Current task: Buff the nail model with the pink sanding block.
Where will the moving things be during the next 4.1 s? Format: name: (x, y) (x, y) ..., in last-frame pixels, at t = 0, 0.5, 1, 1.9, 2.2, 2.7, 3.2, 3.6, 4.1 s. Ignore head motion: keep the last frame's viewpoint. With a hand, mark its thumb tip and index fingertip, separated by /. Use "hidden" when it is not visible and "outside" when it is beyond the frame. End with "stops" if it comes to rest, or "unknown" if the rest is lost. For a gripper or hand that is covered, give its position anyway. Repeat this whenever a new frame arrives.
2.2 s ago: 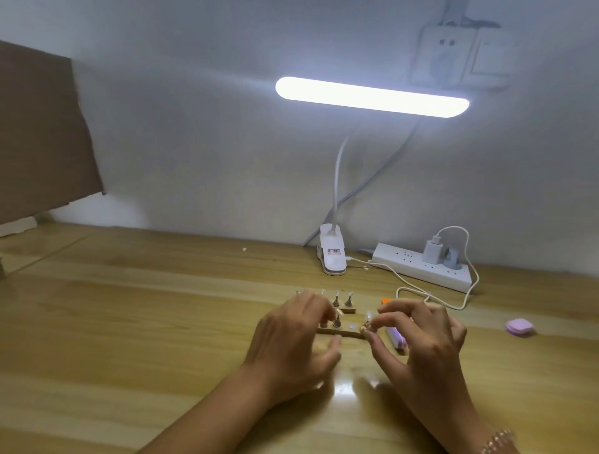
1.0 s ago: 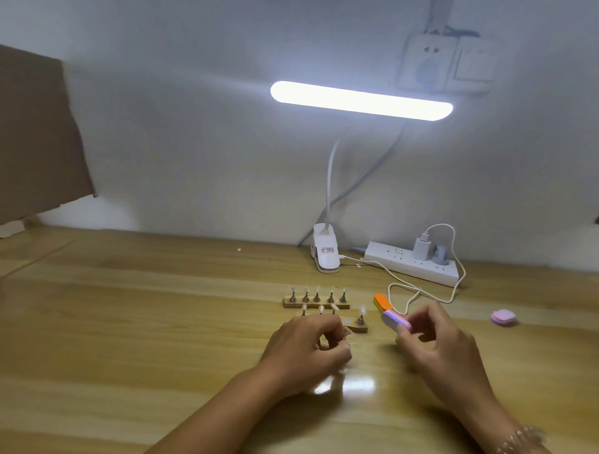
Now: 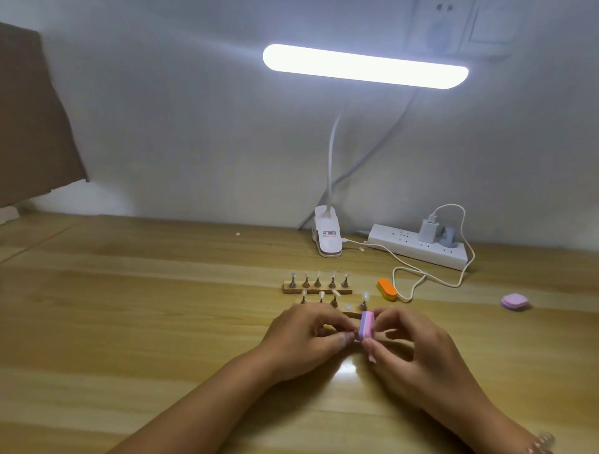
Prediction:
pink and purple sanding block: (366, 326) (362, 336) (363, 330) (362, 332) (358, 335) (363, 329) (360, 333) (368, 325) (369, 328)
right hand: (367, 347)/(374, 335) (359, 349)/(366, 327) (360, 342)/(367, 325) (354, 344)/(363, 322) (354, 348)/(363, 324) (361, 347)/(367, 323) (357, 349)/(364, 324) (363, 343)/(372, 320) (358, 347)/(375, 322)

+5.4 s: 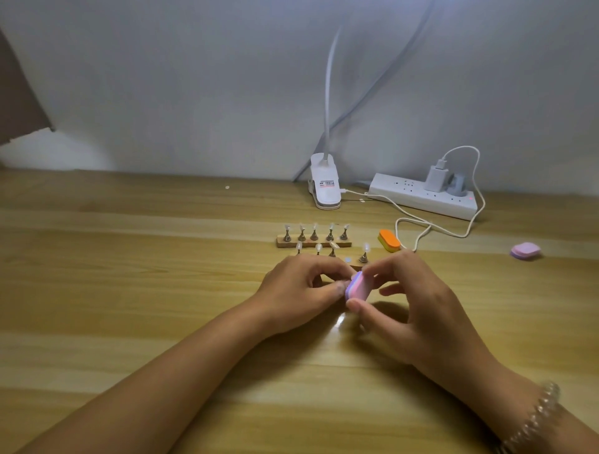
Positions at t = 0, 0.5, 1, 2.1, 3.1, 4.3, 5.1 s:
pink and purple sanding block: (358, 286) (358, 288) (371, 277) (366, 281) (364, 276) (369, 276) (369, 275)
right hand: (350, 300)/(366, 278) (349, 297)/(365, 279) (360, 291)/(375, 273) (355, 291)/(374, 278) (358, 295)/(369, 273) stops

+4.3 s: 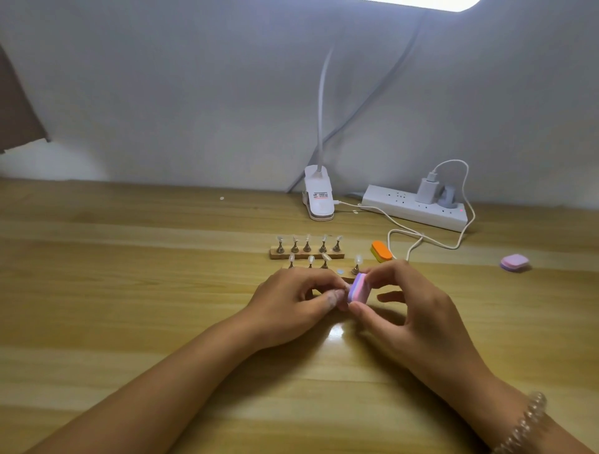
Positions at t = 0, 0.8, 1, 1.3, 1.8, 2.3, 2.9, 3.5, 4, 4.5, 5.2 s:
pink and purple sanding block: (359, 288) (360, 288) (353, 294) (355, 292) (351, 297) (368, 285) (361, 289) (357, 289) (361, 287) (350, 296) (357, 294)
right hand: (351, 309)/(364, 286) (352, 307)/(365, 284) (346, 313)/(361, 289) (349, 311)/(362, 288) (345, 308)/(358, 293) (359, 295)/(372, 283) (352, 300)/(364, 288) (348, 306)/(361, 286) (356, 303)/(367, 282) (345, 315)/(353, 288) (348, 306)/(358, 287)

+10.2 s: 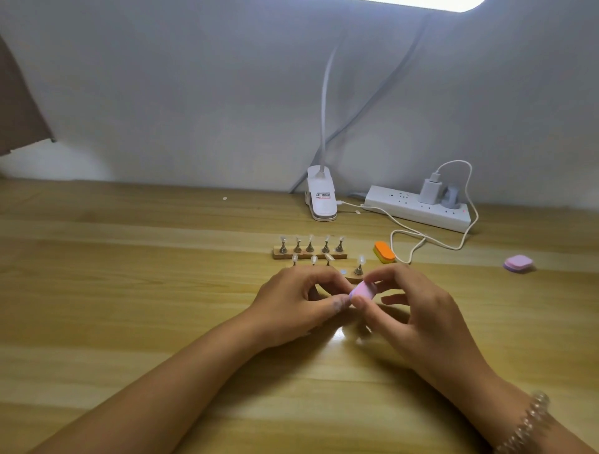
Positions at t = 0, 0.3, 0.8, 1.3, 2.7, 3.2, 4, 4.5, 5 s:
left hand: (347, 301)/(355, 299) (350, 301)/(356, 299) (346, 300)/(355, 298) (343, 289)/(352, 294) (342, 291)/(352, 295) (338, 290)/(350, 292) (342, 289)/(351, 290) (345, 292)/(352, 293) (342, 298)/(348, 298)
right hand: (357, 301)/(365, 285) (358, 303)/(368, 286) (355, 304)/(364, 288) (354, 306)/(361, 288) (354, 304)/(365, 287) (350, 305)/(365, 275) (359, 300)/(348, 271) (352, 293)/(352, 277) (350, 303)/(361, 291)

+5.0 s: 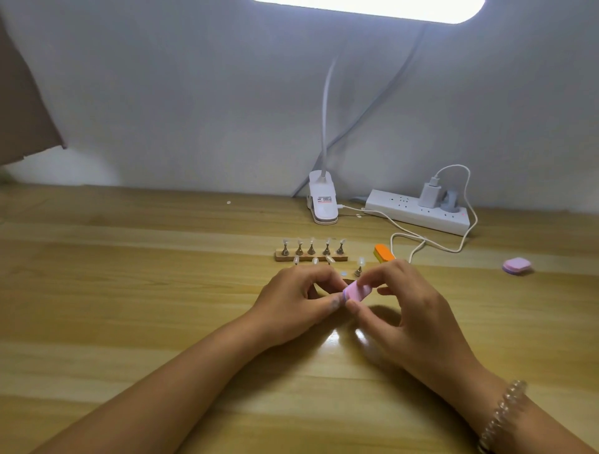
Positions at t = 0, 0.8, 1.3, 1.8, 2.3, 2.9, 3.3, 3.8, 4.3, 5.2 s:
pink and purple sanding block: (356, 292) (362, 285) (358, 291) (393, 287) (394, 293) (394, 293) (394, 293) hidden hidden (384, 286)
clear nail model on metal peg: hidden (350, 288) (350, 288) (350, 289) (357, 292) (366, 278) (363, 282) (356, 274) (348, 266) (348, 266)
clear nail model on metal peg: (329, 261) (329, 261) (329, 261) (329, 261) (329, 261) (329, 261) (349, 286) (352, 289) (354, 292) (350, 289)
wooden nail display base with pegs: (343, 278) (343, 278) (343, 278) (343, 278) (343, 278) (331, 285) (345, 295) (346, 297) (331, 278) (350, 276)
left hand: (343, 299)/(348, 299) (344, 289)/(352, 294) (344, 298)/(351, 299) (344, 293)/(352, 293) (356, 296)/(356, 285) (324, 283)/(320, 265) (335, 294)/(336, 278) (338, 296)/(338, 280) (324, 273)/(318, 248) (348, 292)/(353, 295)
right hand: (350, 303)/(360, 291) (358, 300)/(367, 286) (351, 301)/(362, 290) (382, 294)/(392, 286) (356, 305)/(360, 290) (370, 292)/(372, 276) (370, 292)/(372, 280) (360, 298)/(361, 288) (363, 303)/(357, 292) (377, 303)/(382, 277)

